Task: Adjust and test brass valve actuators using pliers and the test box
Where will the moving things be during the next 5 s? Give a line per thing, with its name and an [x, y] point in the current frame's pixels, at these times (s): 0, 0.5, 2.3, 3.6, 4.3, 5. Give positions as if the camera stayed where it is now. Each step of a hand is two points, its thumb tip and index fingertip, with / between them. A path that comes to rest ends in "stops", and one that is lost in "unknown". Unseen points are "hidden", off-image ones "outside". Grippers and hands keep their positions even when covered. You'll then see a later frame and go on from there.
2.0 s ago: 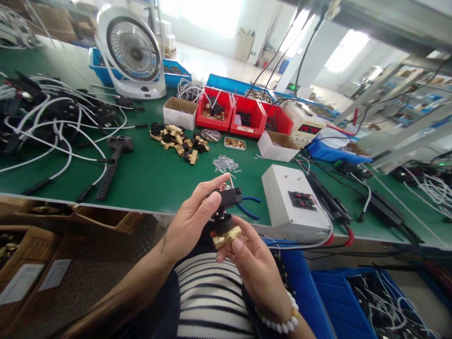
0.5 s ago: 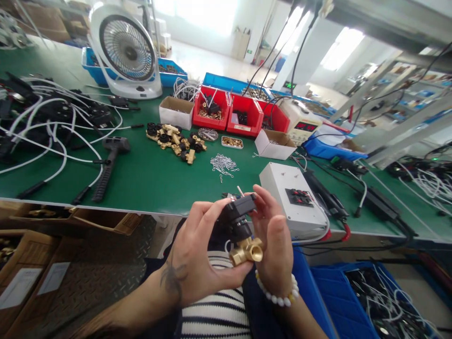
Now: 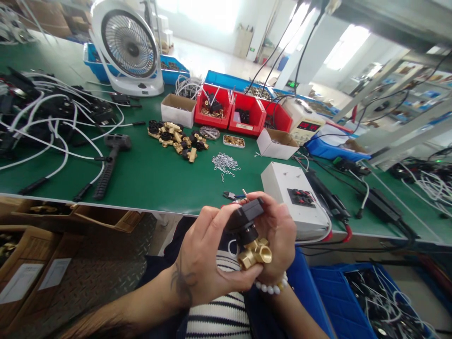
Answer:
brass valve body with black collar: [254, 250] [238, 237] [246, 253] [235, 245] [228, 235] [218, 237]
black actuator with white cable: [245, 213] [230, 206] [240, 214] [204, 186] stops
left hand: [253, 257]/[241, 207] [240, 243]/[225, 200] [246, 256]/[216, 207] [208, 180]/[202, 170] [241, 249]/[239, 225] [234, 259]/[232, 221]

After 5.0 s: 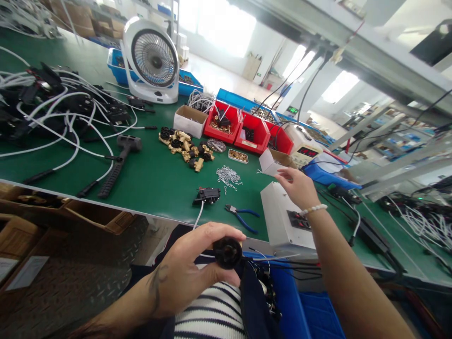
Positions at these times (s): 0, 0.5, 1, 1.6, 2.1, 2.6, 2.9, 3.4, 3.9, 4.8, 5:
brass valve body with black collar: [227, 252] [184, 193] [183, 194] [196, 204] [235, 239] [236, 250] [232, 250] [222, 236] [205, 220] [235, 234] [234, 238]
black actuator with white cable: [208, 196] [208, 196] [208, 196] [208, 196] [208, 196] [208, 196] [208, 196] [208, 196] [208, 196] [215, 188] [221, 196]
L-shaped metal socket wrench: hidden hidden hidden [245, 154] [266, 237] [254, 246] [249, 245] [304, 228] [251, 181] stops
left hand: [242, 277]/[242, 238] [193, 195]/[188, 186] [192, 195]/[189, 187] [209, 217]/[206, 188] [251, 269]/[251, 221] [255, 278]/[257, 240] [252, 281]/[252, 244] [237, 262]/[239, 223] [216, 232]/[214, 207] [223, 190]/[218, 190] [214, 181]/[223, 183]
right hand: [277, 177]/[275, 173] [226, 146]/[229, 144] [215, 140]/[219, 138] [251, 165]/[245, 164] [276, 245]/[261, 234] [256, 245]/[243, 248] [252, 247]/[239, 247] [285, 239]/[284, 216] [252, 183]/[249, 178] [244, 238]/[233, 225] [244, 243]/[234, 225]

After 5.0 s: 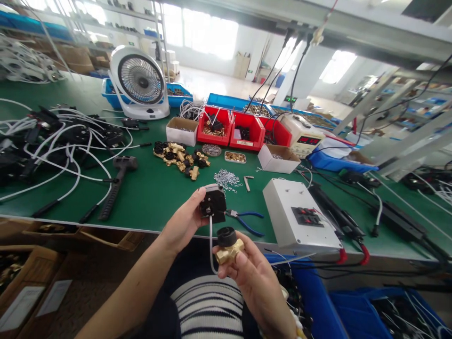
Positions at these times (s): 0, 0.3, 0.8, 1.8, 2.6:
brass valve body with black collar: [228, 247] [228, 251] [236, 245] [236, 250] [248, 271]
black actuator with white cable: [214, 203] [227, 211] [228, 217] [227, 219] [236, 228]
left hand: [203, 189]/[216, 189] [214, 208]/[225, 189] [231, 237]/[224, 193] [234, 260]/[221, 215] [243, 277]/[222, 221]
right hand: [238, 252]/[229, 233] [240, 253]/[227, 234] [241, 244]/[231, 227] [270, 199]/[250, 192] [287, 203]/[255, 190]

